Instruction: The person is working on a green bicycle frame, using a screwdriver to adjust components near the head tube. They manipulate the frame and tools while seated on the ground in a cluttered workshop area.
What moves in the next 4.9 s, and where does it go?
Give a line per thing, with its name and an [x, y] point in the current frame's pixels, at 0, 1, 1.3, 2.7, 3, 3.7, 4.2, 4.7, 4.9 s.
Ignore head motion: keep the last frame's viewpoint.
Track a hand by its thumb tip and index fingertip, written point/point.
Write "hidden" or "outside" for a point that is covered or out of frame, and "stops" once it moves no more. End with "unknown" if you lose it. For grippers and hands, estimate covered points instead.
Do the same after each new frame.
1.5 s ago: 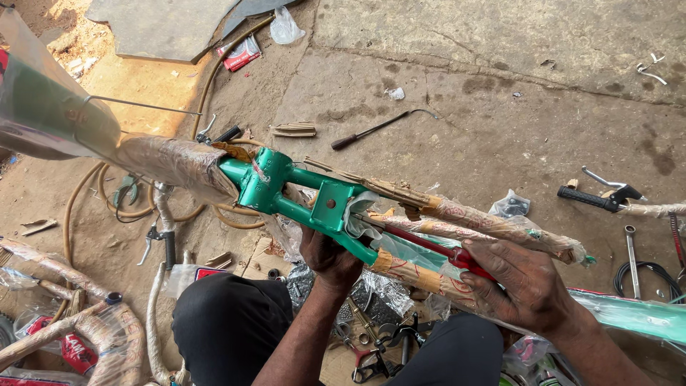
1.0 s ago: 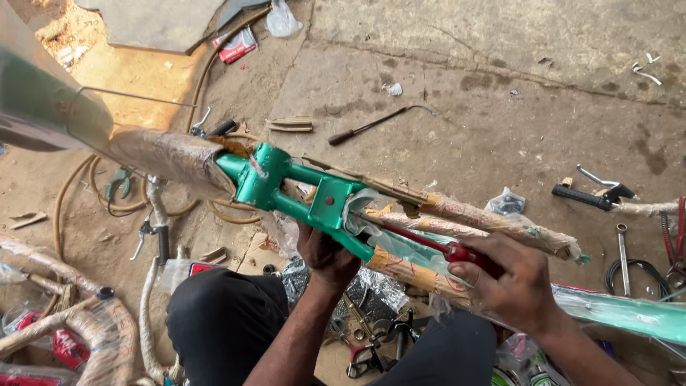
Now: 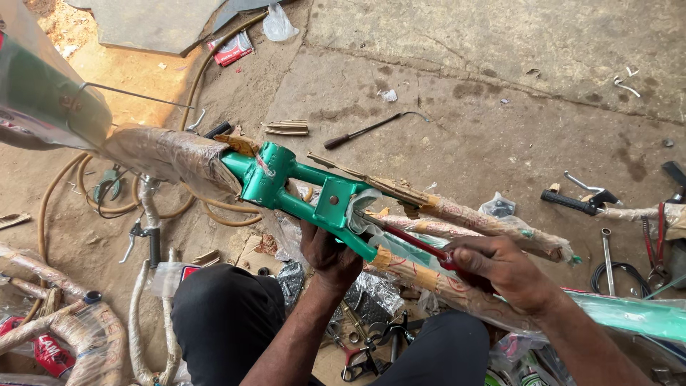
left hand: [378, 232]/[337, 196] [376, 229]/[336, 195] [377, 229]/[338, 195] [377, 232]/[338, 196] [376, 231]/[339, 197] [372, 225]/[364, 216] [377, 226]/[345, 199] [372, 223]/[337, 197] [370, 223]/[336, 194]
right hand: [462, 245]/[450, 262] [469, 263]/[450, 248] [459, 278]/[467, 253] [463, 279]/[470, 252] [461, 280]/[468, 251] [451, 271]/[456, 244] [457, 279]/[468, 250] [451, 284]/[466, 256] [458, 269]/[456, 250]

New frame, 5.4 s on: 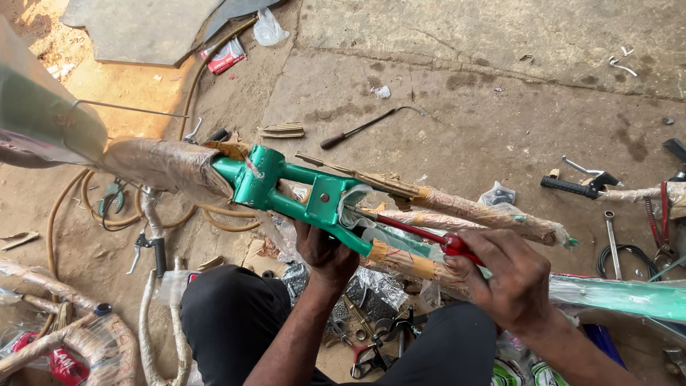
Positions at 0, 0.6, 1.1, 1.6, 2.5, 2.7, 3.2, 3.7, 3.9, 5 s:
left hand: [369, 220]/[330, 192] [368, 220]/[331, 193] [366, 221]/[330, 195] [365, 219]/[331, 192] [365, 216]/[335, 191] [367, 224]/[331, 193] [369, 223]/[332, 193] [366, 223]/[333, 198] [365, 220]/[333, 195] [356, 214]/[331, 193]
right hand: [451, 262]/[462, 239] [459, 269]/[461, 246] [470, 225]/[452, 241] [455, 259]/[462, 234] [456, 243]/[452, 244] [448, 260]/[460, 237] [450, 263]/[456, 234] [451, 264]/[455, 234] [451, 264]/[455, 235] [458, 265]/[457, 231]

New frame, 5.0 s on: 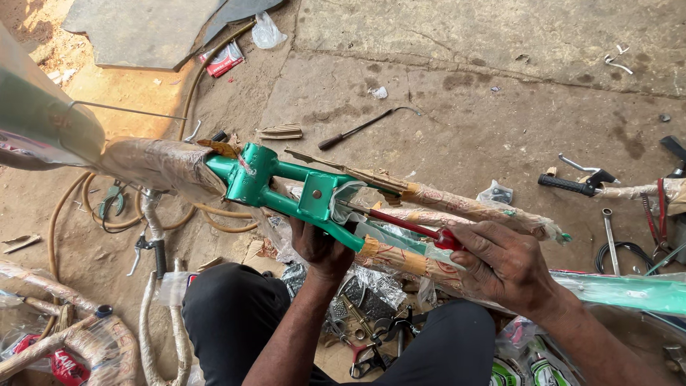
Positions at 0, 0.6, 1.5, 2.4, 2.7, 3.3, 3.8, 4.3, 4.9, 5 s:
green bicycle frame in wrapping: [277, 186] [276, 187] [279, 185] [292, 175] [303, 167] [299, 173] [301, 177] [299, 174] [308, 167] [304, 170]
red-handled screwdriver: [432, 235] [430, 237] [431, 236] [457, 267] [393, 312] [375, 301] stops
left hand: [351, 211]/[326, 191] [356, 210]/[342, 197] [354, 212]/[324, 188] [340, 223]/[334, 206] [320, 223]/[320, 215] [318, 203]/[319, 201] [329, 210]/[327, 210] [320, 219]/[320, 201] [332, 220]/[336, 207] [330, 213]/[334, 205]
right hand: [452, 261]/[451, 227] [458, 257]/[450, 231] [442, 250]/[443, 231] [463, 304]/[454, 271] [393, 319]/[396, 310] [346, 234]/[363, 217] [340, 212]/[346, 208] [355, 340]/[354, 316] [391, 204]/[390, 164] [371, 200]/[366, 157]

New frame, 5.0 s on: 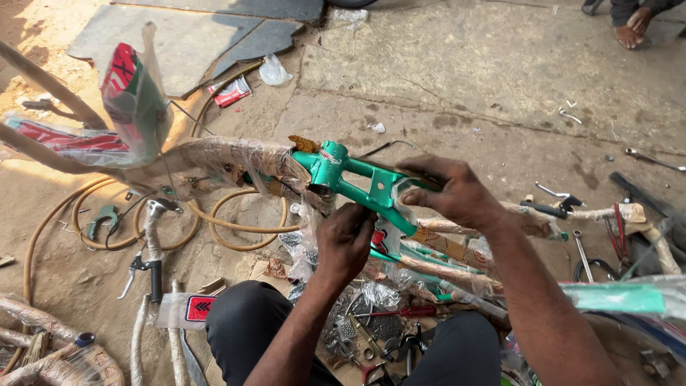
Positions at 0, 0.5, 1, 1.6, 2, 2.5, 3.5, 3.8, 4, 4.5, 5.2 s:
green bicycle frame in wrapping: [347, 177] [345, 179] [344, 181] [346, 188] [350, 186] [353, 188] [354, 198] [353, 195] [352, 191] [354, 186] [347, 182]
thin black brake cable: [384, 246] [384, 246] [384, 246] [384, 246] [384, 246] [384, 246] [384, 246] [384, 246] [384, 246] [299, 214] [285, 199]
left hand: [371, 214]/[373, 208] [372, 215]/[379, 208] [368, 217]/[377, 208] [369, 220]/[376, 206] [381, 218]/[383, 205] [376, 221]/[386, 211] [366, 229]/[378, 212] [368, 235]/[365, 239] [369, 223]/[373, 215] [330, 248]/[341, 251] [315, 246]/[321, 231]
right hand: [407, 202]/[401, 168] [395, 196]/[390, 174] [394, 197]/[389, 175] [397, 202]/[390, 180] [398, 202]/[393, 177] [400, 201]/[395, 179] [403, 205]/[401, 185] [400, 206]/[399, 185] [399, 202]/[398, 181] [399, 200]/[398, 177] [396, 199]/[394, 175]

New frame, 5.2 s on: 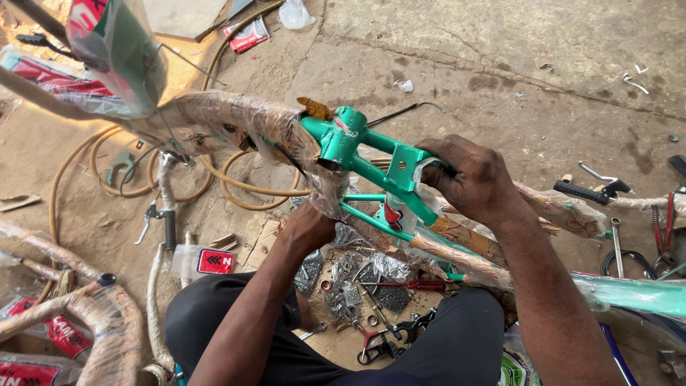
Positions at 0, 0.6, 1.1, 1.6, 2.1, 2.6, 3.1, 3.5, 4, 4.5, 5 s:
green bicycle frame in wrapping: [363, 151] [366, 152] [365, 152] [365, 154] [367, 150] [370, 147] [380, 140] [385, 144] [377, 148] [374, 155] [367, 157]
thin black brake cable: [295, 164] [296, 171] [292, 161] [328, 186] [373, 218] [371, 223] [285, 271] [365, 161] [399, 221] [398, 207] [414, 203]
left hand: [325, 214]/[332, 199] [309, 190]/[317, 195] [333, 184]/[325, 179] [307, 233]/[301, 243] [356, 246]/[351, 254] [340, 210]/[345, 206] [359, 214]/[363, 208] [376, 224]/[374, 217] [390, 189]/[396, 178] [397, 206]/[403, 202] [391, 208]/[395, 198]
right hand: [417, 176]/[418, 147] [420, 174]/[420, 146] [420, 176]/[421, 148] [420, 179]/[421, 149] [420, 175]/[423, 147] [421, 221]/[434, 215] [386, 264]/[355, 241] [458, 152]/[450, 125] [437, 177]/[432, 159] [426, 182]/[426, 149] [423, 182]/[423, 152]

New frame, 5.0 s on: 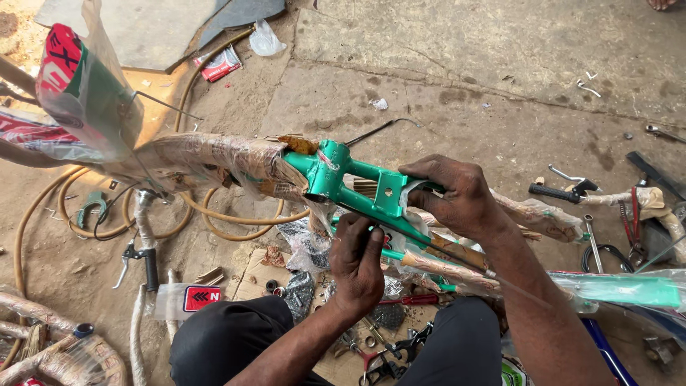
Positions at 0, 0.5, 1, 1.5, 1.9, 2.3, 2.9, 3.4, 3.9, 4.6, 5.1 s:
left hand: [378, 229]/[381, 220] [378, 229]/[382, 223] [377, 226]/[377, 211] [378, 223]/[377, 213] [379, 219]/[383, 211] [382, 212]/[384, 207] [378, 219]/[380, 212] [378, 215]/[381, 212] [380, 218]/[383, 212] [384, 220]/[388, 217] [374, 212]/[380, 221]

